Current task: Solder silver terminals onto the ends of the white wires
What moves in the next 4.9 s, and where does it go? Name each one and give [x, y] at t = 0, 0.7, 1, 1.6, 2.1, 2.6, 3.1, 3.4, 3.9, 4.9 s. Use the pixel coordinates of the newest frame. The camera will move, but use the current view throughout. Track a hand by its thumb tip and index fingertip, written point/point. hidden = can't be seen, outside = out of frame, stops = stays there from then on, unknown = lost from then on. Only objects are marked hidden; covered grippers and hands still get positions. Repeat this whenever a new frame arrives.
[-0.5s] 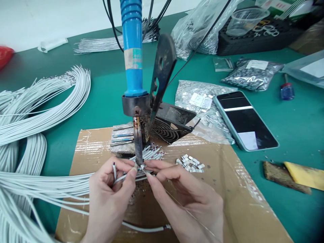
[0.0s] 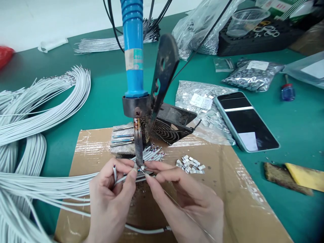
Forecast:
thin solder wire: [182, 209] [181, 211] [181, 211] [182, 209] [182, 210] [183, 212] [191, 228] [192, 242] [196, 242] outside
white wire: [122, 180] [121, 179] [121, 179] [121, 179] [122, 179] [123, 179] [127, 218] [126, 237] outside [149, 214]
white wire: [115, 174] [114, 174] [114, 174] [115, 174] [114, 174] [115, 174] [127, 209] [128, 230] [128, 236] [131, 222]
small silver terminal: [142, 168] [142, 168] [142, 168] [143, 169] [142, 169] [142, 169] [150, 197] [150, 208] [151, 212] [156, 207]
left hand: [133, 167]/[134, 177] [133, 168]/[134, 177] [132, 167]/[133, 177] [133, 168]/[134, 177] [134, 169]/[134, 179] [134, 170]/[135, 179] [145, 201]/[141, 207] [146, 217]/[143, 224] [150, 224]/[143, 228] [152, 222]/[142, 226]
right hand: [149, 175]/[150, 185] [151, 176]/[152, 189] [150, 177]/[152, 188] [150, 175]/[152, 187] [149, 175]/[149, 184] [151, 175]/[152, 186] [155, 187]/[158, 207] [154, 195]/[157, 216] [154, 199]/[157, 219] [206, 187]/[195, 196]

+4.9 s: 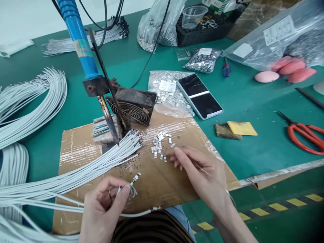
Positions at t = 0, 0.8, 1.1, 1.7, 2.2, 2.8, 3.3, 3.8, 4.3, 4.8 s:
thin solder wire: [209, 175] [166, 185] [168, 185] [202, 188] [162, 187] [159, 182] [164, 190] [157, 177] [159, 186] [157, 190]
white wire: [133, 182] [133, 189] [133, 192] [137, 187] [131, 190] hidden hidden hidden [126, 192] [128, 191]
white wire: [118, 192] [117, 202] [117, 206] [120, 186] [116, 182] [120, 187] [123, 189] [119, 186] [109, 195] [112, 193]
small silver terminal: [138, 175] [134, 184] [137, 183] [146, 176] hidden hidden hidden hidden hidden hidden
small silver terminal: hidden hidden hidden [164, 161] [129, 177] [127, 186] [129, 190] [125, 186] [126, 183] [128, 180]
right hand: [172, 149]/[168, 160] [129, 173]/[141, 195] [137, 168]/[144, 193] [165, 161]/[165, 162] [131, 177]/[125, 182] [122, 182]/[122, 188] [121, 191]/[126, 195] [125, 183]/[118, 189] [125, 178]/[120, 180] [128, 176]/[124, 186]

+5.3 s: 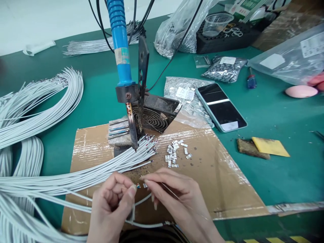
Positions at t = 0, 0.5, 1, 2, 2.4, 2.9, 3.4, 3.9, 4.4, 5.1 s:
thin solder wire: [181, 201] [179, 204] [180, 203] [182, 199] [178, 201] [176, 201] [180, 193] [179, 191] [178, 190] [171, 181]
white wire: [133, 188] [132, 188] [133, 186] [134, 185] [135, 184] [135, 184] [124, 196] [125, 193] [125, 191] [121, 175]
small silver terminal: [145, 185] [143, 190] [145, 189] [148, 186] [145, 188] [145, 188] [145, 181] [144, 182] [143, 182] [140, 162]
left hand: [140, 181]/[132, 192] [139, 180]/[133, 192] [144, 180]/[133, 190] [145, 181]/[134, 190] [146, 180]/[135, 189] [146, 176]/[135, 189] [145, 185]/[138, 190] [146, 185]/[138, 188] [145, 183]/[138, 187] [136, 164]/[133, 170]
right hand: [146, 181]/[139, 183] [143, 188]/[136, 187] [145, 186]/[137, 185] [148, 183]/[143, 185] [145, 186]/[139, 184] [146, 186]/[140, 184] [146, 177]/[144, 179] [145, 178]/[140, 175] [145, 177]/[140, 174] [160, 163]/[163, 180]

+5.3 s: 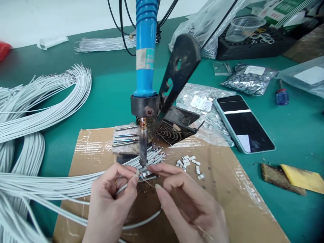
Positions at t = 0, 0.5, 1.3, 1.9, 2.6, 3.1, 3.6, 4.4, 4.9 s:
thin solder wire: [178, 209] [178, 199] [178, 200] [178, 199] [178, 200] [179, 200] [181, 202] [182, 203] [183, 205]
white wire: [123, 188] [123, 180] stops
left hand: [136, 175]/[135, 184] [140, 167]/[135, 174] [141, 168]/[136, 174] [138, 166]/[136, 173] [135, 165]/[135, 173] [138, 167]/[136, 174] [135, 167]/[136, 174] [136, 167]/[136, 174] [139, 167]/[138, 174]
right hand: [159, 182]/[163, 201] [160, 175]/[162, 193] [159, 176]/[163, 193] [159, 176]/[162, 192] [158, 175]/[161, 193] [158, 175]/[161, 192] [157, 177]/[160, 190] stops

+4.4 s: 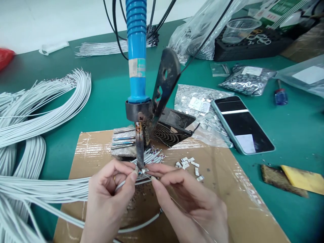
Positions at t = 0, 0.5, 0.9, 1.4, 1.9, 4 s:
white wire: [144, 225] [145, 224] [145, 225] [144, 225] [144, 226] outside
white wire: [121, 184] [121, 185] [122, 184] [122, 185] [122, 186] outside
small silver terminal: [143, 171] [143, 171] [142, 171] [142, 172] [142, 172] outside
yellow sponge: [304, 179] [304, 179] [304, 179] [304, 179] [304, 179] outside
left hand: [134, 169]/[134, 177] [137, 169]/[136, 176] [138, 170]/[136, 177] [141, 172]/[137, 176] [139, 172]/[136, 178] [109, 237]/[114, 231]
right hand: [154, 179]/[157, 193] [154, 178]/[157, 191] [154, 178]/[157, 191] [153, 179]/[155, 190] [151, 179]/[152, 188] outside

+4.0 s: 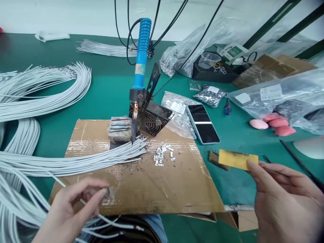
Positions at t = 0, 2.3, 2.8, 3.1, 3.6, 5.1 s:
thin solder wire: hidden [162, 185] [206, 174] [235, 183] [206, 189] [162, 196]
white wire: [106, 236] [113, 221] [113, 221] [113, 221] hidden hidden
white wire: [114, 223] [125, 189] [125, 189] [125, 189] [125, 189] hidden
white wire: hidden hidden hidden hidden [127, 201] [124, 184]
small silver terminal: [122, 233] hidden [126, 217] [126, 217] hidden hidden
small silver terminal: [139, 229] [144, 193] [144, 193] [144, 193] [144, 193] hidden
small silver terminal: hidden hidden hidden hidden [170, 157] [132, 184]
yellow sponge: [238, 160] [218, 155] stops
left hand: [106, 190]/[108, 190] [104, 164]/[101, 160] [105, 175]/[109, 174] [101, 183]/[108, 180] [114, 207]/[119, 195] [131, 178]/[124, 189]
right hand: [242, 156]/[265, 167] [217, 156]/[199, 159] [212, 164]/[190, 161] [255, 174]/[210, 172] [172, 158]/[172, 159] [131, 181]/[126, 180]

